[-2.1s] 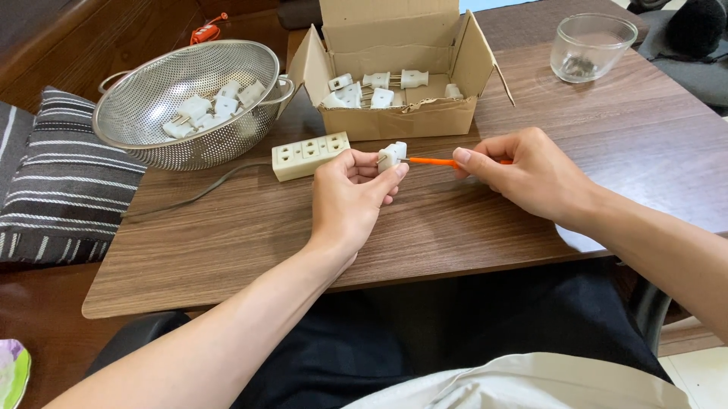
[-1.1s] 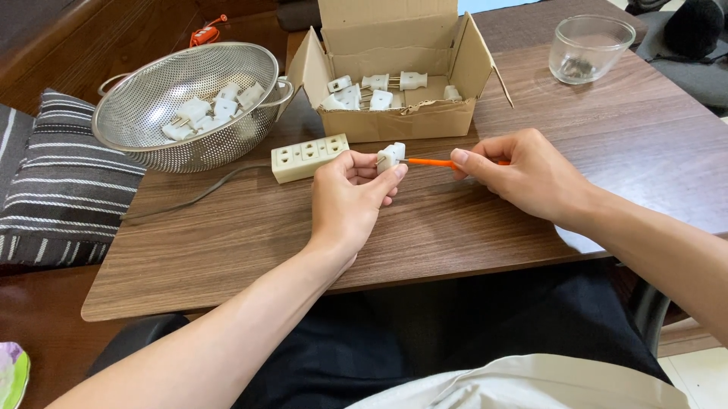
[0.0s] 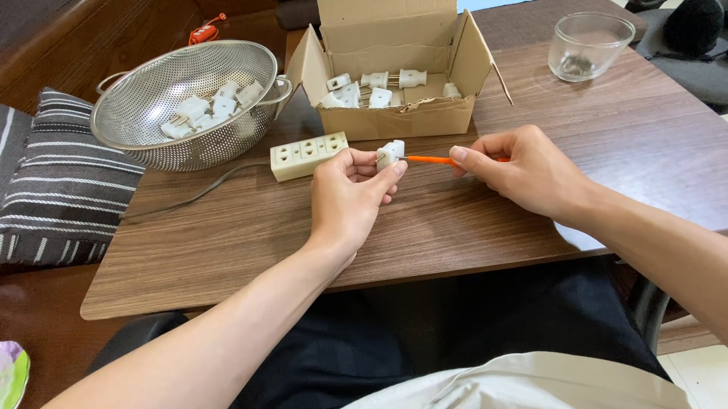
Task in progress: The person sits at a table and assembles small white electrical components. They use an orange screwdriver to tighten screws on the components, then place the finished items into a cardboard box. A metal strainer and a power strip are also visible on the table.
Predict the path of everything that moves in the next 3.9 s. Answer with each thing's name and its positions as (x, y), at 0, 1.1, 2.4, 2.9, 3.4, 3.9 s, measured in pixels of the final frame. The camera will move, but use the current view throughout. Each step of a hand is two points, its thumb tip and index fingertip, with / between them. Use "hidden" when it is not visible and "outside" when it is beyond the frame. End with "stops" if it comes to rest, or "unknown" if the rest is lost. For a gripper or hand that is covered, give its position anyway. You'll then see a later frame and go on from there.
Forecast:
white electrical plug: (390, 155) (386, 41) (397, 60) (404, 73) (422, 96) (422, 96)
left hand: (404, 165)/(385, 162) (385, 52)/(372, 42) (381, 77)/(377, 70) (394, 84)/(386, 75) (397, 71)/(401, 63) (477, 169)/(483, 159)
right hand: (457, 155)/(457, 174) (469, 141)/(466, 156) (460, 157)/(461, 164) (460, 163)/(458, 158) (461, 170)/(461, 160) (470, 180)/(476, 167)

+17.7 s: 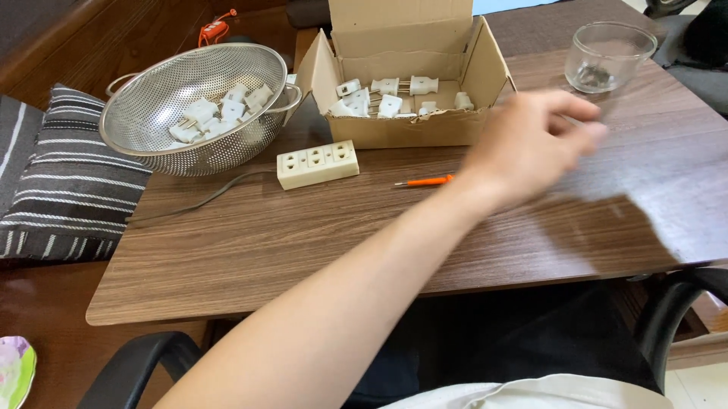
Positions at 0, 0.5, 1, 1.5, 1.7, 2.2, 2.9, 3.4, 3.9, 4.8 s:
grey electrical cable: hidden (598, 121) (598, 80) (553, 141) (553, 140) (593, 121) (611, 125) (553, 137) (550, 139) (598, 124)
left hand: (604, 129)/(602, 117) (461, 123)/(464, 125) (470, 139)/(475, 133) (387, 157)/(390, 151) (384, 152)/(395, 151) (385, 162)/(393, 161) (390, 178)/(397, 166) (384, 180)/(395, 161) (383, 179)/(394, 160) (402, 183)/(400, 180)

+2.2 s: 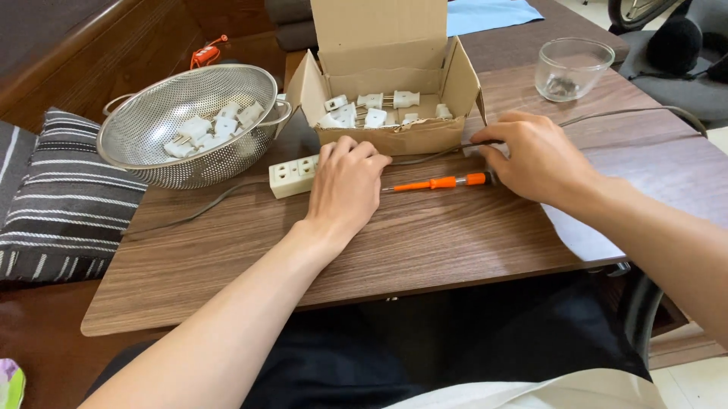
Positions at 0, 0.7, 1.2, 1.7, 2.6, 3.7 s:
grey electrical cable: (564, 124) (580, 126) (529, 138) (526, 141) (568, 126) (572, 122)
left hand: (375, 169)/(383, 168) (381, 183)/(387, 172) (375, 185)/(385, 167) (374, 184)/(384, 166) (392, 187)/(391, 184) (379, 184)/(388, 174)
right hand: (485, 151)/(478, 141) (496, 145)/(494, 140) (579, 77)/(588, 43) (577, 70)/(588, 45) (488, 144)/(489, 145) (494, 148)/(488, 137)

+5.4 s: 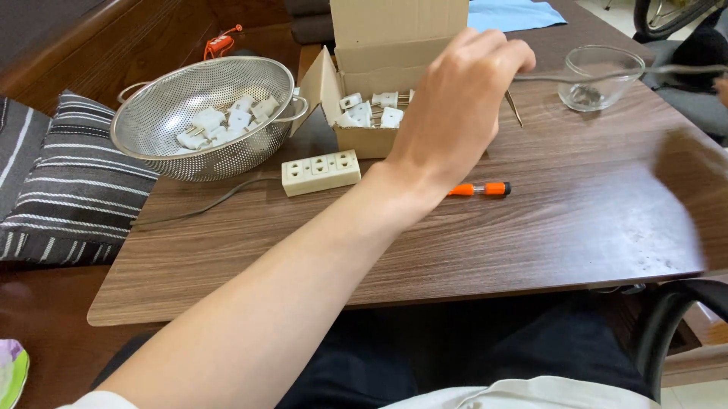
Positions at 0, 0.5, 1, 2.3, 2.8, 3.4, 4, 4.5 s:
orange screwdriver: (458, 190) (458, 190) (458, 190) (458, 190) (458, 190) (470, 201) (461, 195) (461, 209)
grey electrical cable: (614, 76) (629, 91) (558, 71) (559, 86) (547, 111) stops
left hand: (477, 73)/(526, 69) (496, 99)/(549, 94) (481, 86)/(515, 80) (505, 120)/(541, 130) (523, 187)/(527, 177) (416, 212)/(422, 205) (407, 214)/(412, 210) (408, 215)/(419, 202)

